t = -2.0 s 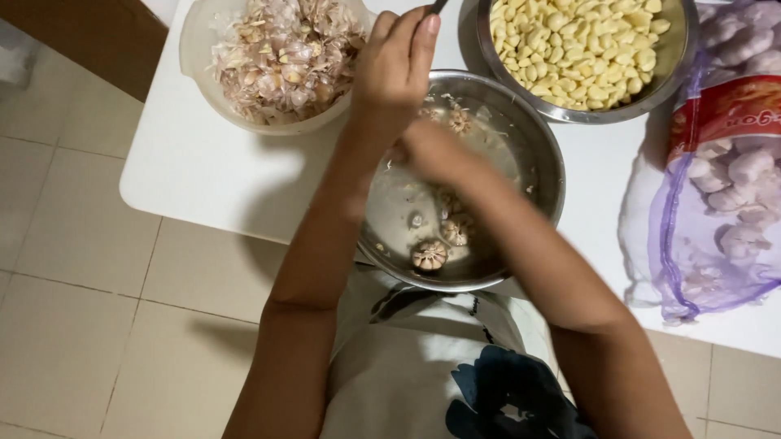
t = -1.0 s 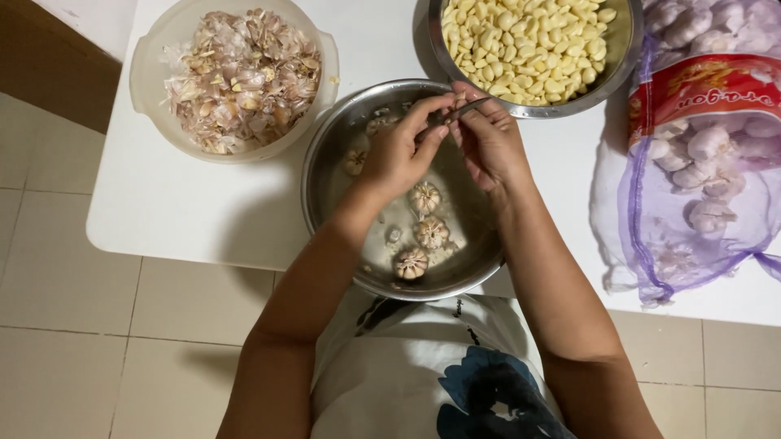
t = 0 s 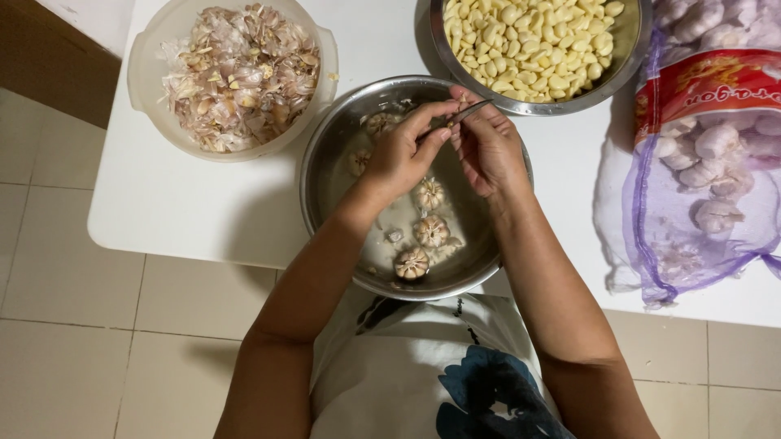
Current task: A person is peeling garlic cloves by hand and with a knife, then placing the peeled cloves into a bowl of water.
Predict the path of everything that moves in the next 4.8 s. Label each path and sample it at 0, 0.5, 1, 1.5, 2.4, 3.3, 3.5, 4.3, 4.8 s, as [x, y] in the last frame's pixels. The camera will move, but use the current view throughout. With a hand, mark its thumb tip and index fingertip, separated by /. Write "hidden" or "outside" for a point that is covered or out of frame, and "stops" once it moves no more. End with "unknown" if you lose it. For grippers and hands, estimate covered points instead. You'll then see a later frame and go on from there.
small knife with teal handle: [444, 122] [447, 115] [434, 114] [421, 112] [429, 136] [233, 39] [232, 33] [435, 128] [442, 119]
small garlic clove: [459, 110] [454, 106] [445, 110] [450, 112] [459, 106] [467, 94] [463, 98] [457, 116] [453, 112]
left hand: [452, 129]/[464, 103] [450, 125]/[455, 107] [432, 109]/[437, 97] [432, 120]/[438, 99] [440, 120]/[447, 105] [221, 56]/[223, 24] [214, 58]/[221, 32] [442, 133]/[456, 101] [439, 129]/[449, 108]
right hand: [461, 109]/[456, 91] [458, 108]/[457, 89] [450, 118]/[446, 95] [450, 118]/[452, 103] [458, 112]/[468, 94] [471, 101]/[474, 81] [465, 109]/[468, 86] [457, 115]/[457, 104] [452, 118]/[457, 112]

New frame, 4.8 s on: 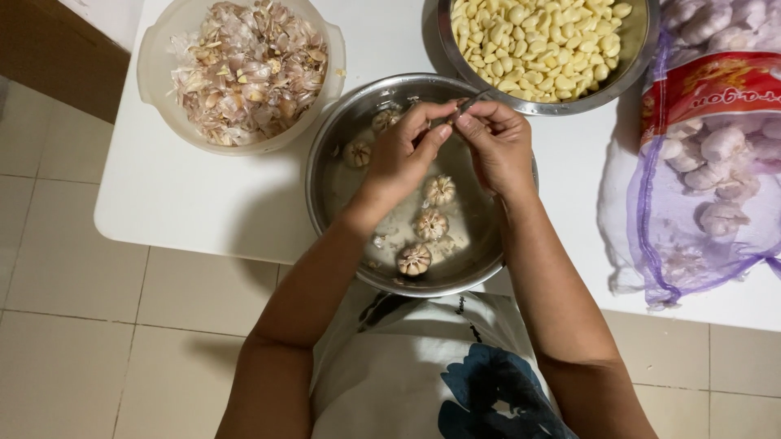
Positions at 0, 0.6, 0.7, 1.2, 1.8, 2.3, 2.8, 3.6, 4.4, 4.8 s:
small knife with teal handle: [449, 116] hidden hidden hidden hidden [401, 157] [422, 138] [407, 147] [420, 147] [419, 150]
small garlic clove: [460, 110] [476, 89] hidden hidden hidden hidden hidden hidden hidden hidden
soaked garlic bulb: [439, 190] [439, 190] [439, 190] [439, 190] [417, 191] [434, 155] [433, 155] hidden hidden hidden
plump garlic clove: hidden hidden hidden hidden hidden hidden hidden hidden [440, 161] [462, 149]
left hand: [446, 125]/[457, 105] [358, 87]/[368, 62] [289, 54]/[299, 33] [262, 63]/[270, 33] [385, 195]/[377, 190] [441, 153]/[435, 136] [439, 156]/[435, 144] [412, 176]/[400, 160] [438, 166]/[441, 151] [429, 173]/[431, 160]
right hand: [459, 115]/[464, 109] [480, 91]/[483, 88] [553, 26]/[560, 17] [409, 156]/[389, 142] [420, 215]/[422, 181] [442, 170]/[445, 130] [444, 163]/[453, 151] [450, 187]/[447, 170] [456, 153]/[450, 148] [479, 137]/[462, 139]

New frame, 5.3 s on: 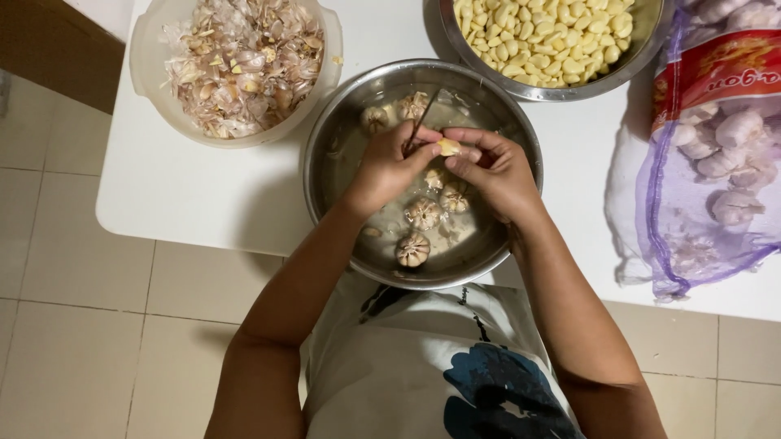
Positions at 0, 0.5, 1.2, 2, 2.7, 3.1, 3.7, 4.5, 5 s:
small knife with teal handle: [412, 137] [416, 147] [448, 149] [449, 133] [444, 147] [445, 146] [448, 139] [314, 67] [224, 19]
plump garlic clove: [449, 148] [466, 135] [471, 131] [468, 131] [469, 131] [467, 134] [464, 135] [469, 132] [447, 138]
left hand: [440, 149]/[441, 138] [445, 145]/[441, 120] [451, 157]/[467, 123] [449, 138]/[458, 116] [450, 145]/[461, 124] [446, 141]/[457, 127] [447, 143]/[457, 129] [380, 95]/[396, 83] [215, 32]/[214, 5]
right hand: [442, 164]/[451, 134] [466, 140]/[472, 121] [476, 134]/[474, 118] [465, 133]/[475, 117] [472, 134]/[476, 114] [473, 135]/[476, 114] [467, 137]/[472, 110] [479, 132]/[472, 117] [451, 147]/[445, 127]

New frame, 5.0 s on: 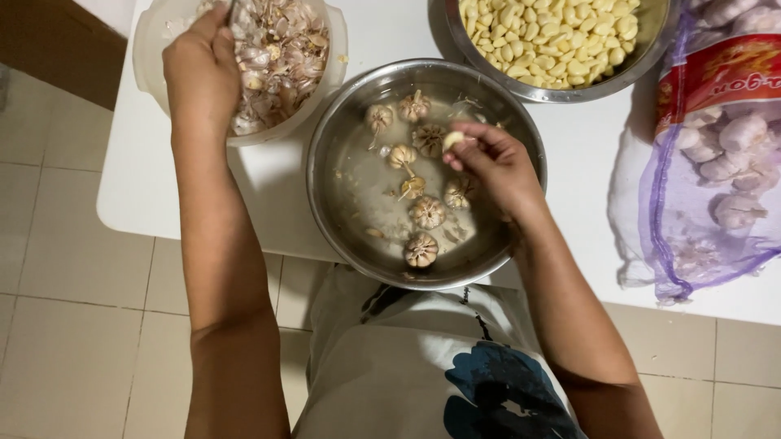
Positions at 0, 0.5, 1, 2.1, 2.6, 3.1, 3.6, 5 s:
small knife with teal handle: [229, 17] [321, 85] [413, 152] [421, 142] [422, 144] [430, 149] [435, 156] [428, 156]
plump garlic clove: [453, 140] [437, 156] [448, 156] [456, 143] [453, 147] [451, 160] stops
left hand: [220, 30]/[220, 2] [364, 103]/[378, 104] [442, 153]/[438, 150] [447, 149]/[446, 138] [442, 148]/[446, 143] [434, 161]/[436, 157] [437, 167]/[432, 163] [436, 166]/[439, 166]
right hand: [457, 148]/[451, 128] [436, 160]/[433, 150] [453, 160]/[454, 138] [465, 145]/[462, 133] [460, 145]/[461, 132] [463, 151]/[452, 150] [464, 157]/[454, 156] [457, 152]/[447, 145]

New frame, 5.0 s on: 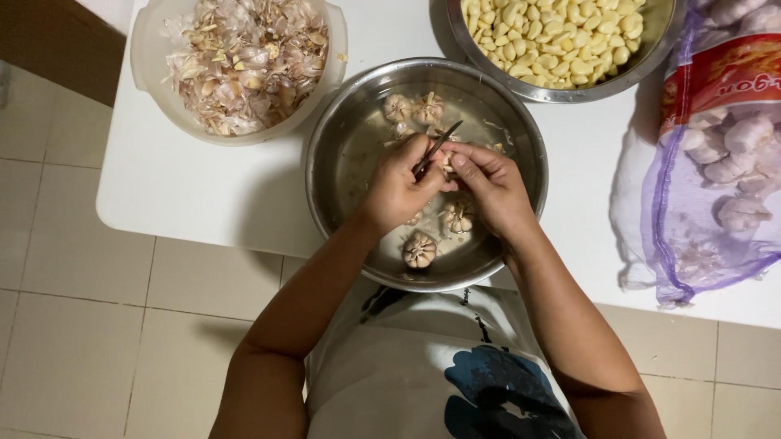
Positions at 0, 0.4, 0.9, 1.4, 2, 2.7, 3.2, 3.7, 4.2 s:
small knife with teal handle: [427, 156] [429, 153] [409, 153] [395, 147] [421, 150] [408, 148] [412, 152] [409, 156] [383, 136]
plump garlic clove: [448, 162] [453, 163] [458, 157] [468, 155] [451, 161] [459, 153] [459, 151] [448, 171] hidden
left hand: [434, 166]/[437, 166] [443, 170]/[447, 163] [425, 155]/[432, 155] [412, 148]/[420, 145] [437, 159]/[443, 160] [429, 147]/[430, 152] [462, 155]/[453, 145] [435, 163]/[433, 159] [411, 138]/[401, 144]
right hand: [456, 152]/[446, 145] [462, 147]/[450, 139] [472, 150]/[461, 139] [471, 162]/[465, 142] [448, 161]/[452, 141] [466, 155]/[467, 132] [467, 147]/[465, 135] [453, 165]/[454, 154] [464, 148]/[448, 134]

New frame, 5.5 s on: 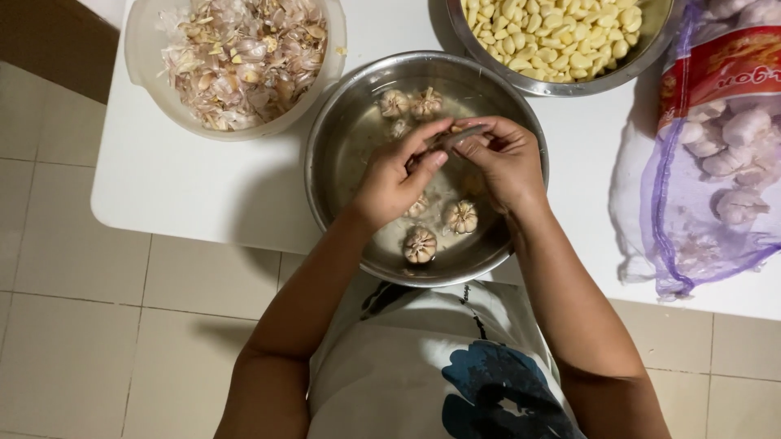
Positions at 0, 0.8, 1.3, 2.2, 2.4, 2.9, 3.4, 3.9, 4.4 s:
small knife with teal handle: [439, 146] [444, 144] [443, 146] [452, 146] [453, 147] [453, 149] [418, 166] [397, 177] [420, 164]
left hand: [439, 162]/[445, 128] [447, 154]/[458, 123] [440, 152]/[450, 124] [459, 155]/[473, 119] [455, 155]/[473, 125] [445, 162]/[461, 134] [420, 167]/[433, 161] [404, 174]/[409, 166] [408, 177]/[416, 163]
right hand: [454, 139]/[464, 123] [456, 138]/[472, 129] [462, 136]/[473, 123] [483, 132]/[480, 120] [481, 133]/[478, 122] [475, 141]/[476, 121] [464, 184]/[459, 178] [482, 162]/[474, 137] [492, 145]/[483, 129]

